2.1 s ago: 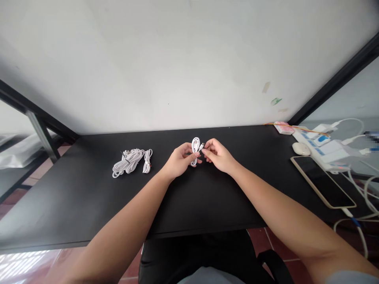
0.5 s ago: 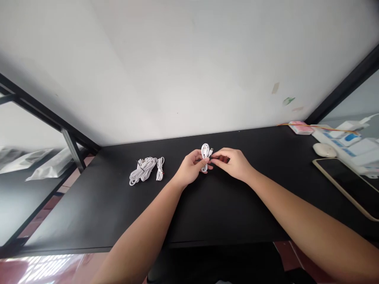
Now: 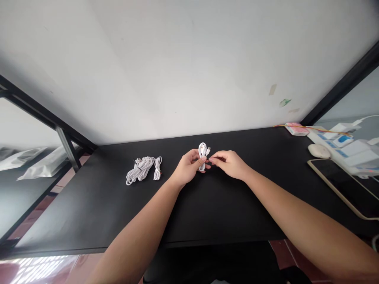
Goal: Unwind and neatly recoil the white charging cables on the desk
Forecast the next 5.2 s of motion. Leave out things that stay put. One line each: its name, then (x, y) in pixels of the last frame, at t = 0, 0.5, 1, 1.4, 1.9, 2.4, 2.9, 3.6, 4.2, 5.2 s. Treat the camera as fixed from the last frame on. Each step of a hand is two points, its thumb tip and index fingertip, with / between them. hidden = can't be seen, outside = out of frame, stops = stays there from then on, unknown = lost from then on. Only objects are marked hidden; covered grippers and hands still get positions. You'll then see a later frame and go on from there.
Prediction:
right hand: (210, 159)/(209, 164) (212, 151)/(215, 164) (214, 159)/(210, 156) (214, 162)/(209, 158) (212, 155)/(213, 161) (211, 155)/(214, 156) (211, 157)/(211, 158) (213, 154)/(213, 154) (215, 157)/(210, 156) (217, 150)/(217, 152)

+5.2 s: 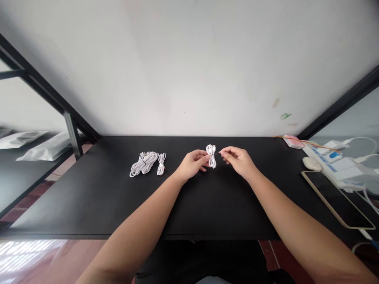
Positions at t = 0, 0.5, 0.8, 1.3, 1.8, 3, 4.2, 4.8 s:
white charging cable: (211, 156) (234, 152) (256, 162) (266, 162) stops
left hand: (212, 155)/(210, 155) (211, 157)/(210, 159) (210, 158)/(209, 160) (209, 159)/(208, 161) (205, 160)/(201, 151) (201, 162)/(195, 149) (182, 161)/(178, 155) (160, 166)/(156, 168)
right hand: (221, 152)/(220, 154) (244, 149)/(243, 149) (264, 158)/(264, 159) (275, 152)/(275, 148) (212, 165)/(213, 151) (210, 162)/(209, 150) stops

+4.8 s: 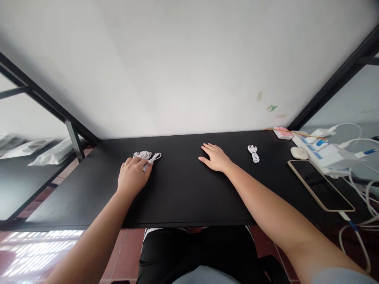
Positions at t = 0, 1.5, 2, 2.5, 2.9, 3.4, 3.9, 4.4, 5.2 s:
white charging cable: (152, 161) (200, 148) (198, 152) (199, 152) (198, 153) (197, 153) (198, 154) (203, 157) (195, 148)
left hand: (151, 164)/(148, 165) (193, 146)/(194, 146) (199, 155)/(197, 150) (198, 154)/(196, 151) (197, 153)/(197, 152) (196, 154)/(197, 152) (197, 155)/(199, 154) (201, 158)/(202, 156) (193, 149)/(193, 148)
right hand: (199, 157)/(201, 147) (201, 152)/(200, 141) (203, 148)/(203, 152) (200, 153)/(200, 152) (202, 152)/(200, 152) (203, 150)/(201, 152) (204, 151)/(203, 154) (206, 154)/(207, 158) (204, 152)/(206, 155)

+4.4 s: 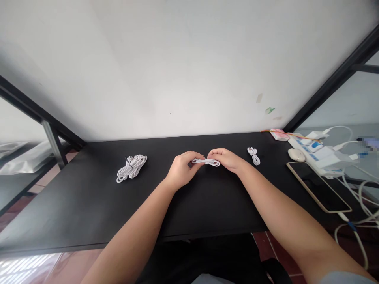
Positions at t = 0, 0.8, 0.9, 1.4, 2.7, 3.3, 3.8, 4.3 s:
white charging cable: (205, 162) (197, 152) (195, 152) (189, 151) (197, 159) (199, 158) (199, 159) (196, 159)
left hand: (204, 162)/(205, 161) (194, 153)/(194, 152) (192, 153)/(193, 153) (189, 151)/(186, 151) (199, 157)/(196, 156) (200, 159)/(200, 155) (199, 157)/(199, 156) (198, 153)/(196, 162)
right hand: (208, 158)/(208, 162) (207, 156)/(208, 159) (207, 153)/(210, 157) (210, 151)/(211, 155) (200, 157)/(199, 156) stops

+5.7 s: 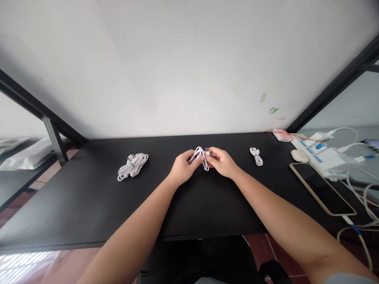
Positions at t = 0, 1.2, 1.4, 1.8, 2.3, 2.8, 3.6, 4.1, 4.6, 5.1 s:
left hand: (204, 157)/(201, 160) (192, 147)/(191, 156) (193, 148)/(190, 158) (199, 153)/(192, 156) (200, 155)/(194, 157) (186, 145)/(191, 149) (190, 147)/(194, 149) (191, 147)/(195, 150) (186, 148)/(185, 156) (186, 145)/(189, 152)
right hand: (204, 156)/(203, 156) (205, 154)/(205, 156) (207, 152)/(207, 155) (209, 150)/(209, 153) (208, 151)/(209, 155) (211, 148)/(210, 150) (210, 148)/(208, 146) stops

